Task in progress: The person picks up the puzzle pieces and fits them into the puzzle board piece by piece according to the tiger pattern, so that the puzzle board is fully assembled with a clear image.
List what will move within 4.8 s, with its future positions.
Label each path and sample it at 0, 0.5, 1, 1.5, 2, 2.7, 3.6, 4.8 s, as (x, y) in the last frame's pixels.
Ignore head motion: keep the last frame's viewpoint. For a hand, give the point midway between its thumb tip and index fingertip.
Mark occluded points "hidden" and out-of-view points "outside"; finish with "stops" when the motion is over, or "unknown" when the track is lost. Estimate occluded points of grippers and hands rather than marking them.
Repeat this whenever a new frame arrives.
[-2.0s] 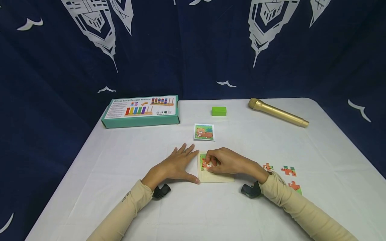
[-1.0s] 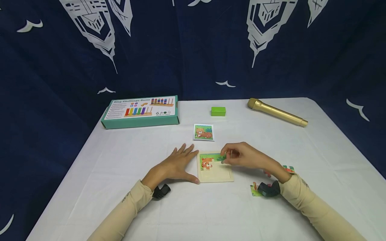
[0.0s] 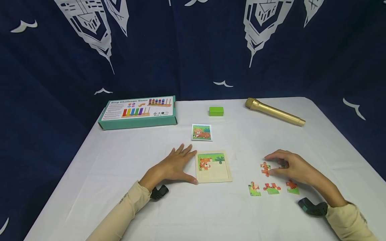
orange tiger puzzle piece: (266, 169) (266, 169) (266, 169) (266, 168) (266, 168) (265, 167) (257, 163) (219, 162)
right hand: (271, 166) (269, 168) (269, 168) (269, 168) (269, 169) (269, 168) (262, 159) (226, 158)

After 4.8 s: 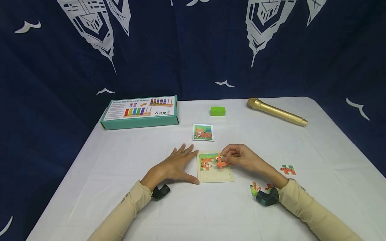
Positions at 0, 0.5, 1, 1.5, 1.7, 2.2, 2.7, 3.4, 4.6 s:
orange tiger puzzle piece: (221, 162) (216, 164) (214, 166) stops
right hand: (227, 158) (223, 161) (221, 163) (220, 164) (220, 164) (219, 163) (218, 165) (218, 165) (261, 156)

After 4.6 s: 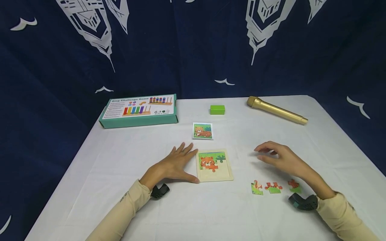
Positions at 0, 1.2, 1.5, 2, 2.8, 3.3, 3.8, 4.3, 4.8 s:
orange and dark green puzzle piece: (288, 169) (288, 169) (287, 168) (289, 167) (271, 159) (250, 156) (234, 157) (225, 161) (222, 163)
right hand: (261, 155) (291, 168) (292, 168) (293, 168) (277, 158) (254, 154) (241, 157) (233, 160) (230, 163)

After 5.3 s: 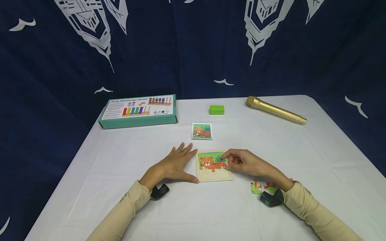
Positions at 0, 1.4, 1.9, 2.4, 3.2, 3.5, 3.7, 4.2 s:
right hand: (229, 164) (231, 166) (230, 166) (239, 166) (260, 180) (260, 183) (260, 185) (259, 187)

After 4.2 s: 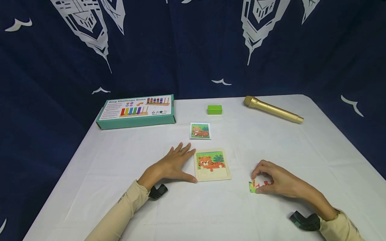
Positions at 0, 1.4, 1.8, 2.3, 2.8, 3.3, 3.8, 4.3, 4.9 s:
light green puzzle piece with tiger paw: (254, 187) (244, 175) (229, 170) (211, 170) (204, 172) stops
right hand: (257, 186) (247, 171) (234, 165) (217, 166) (209, 168) stops

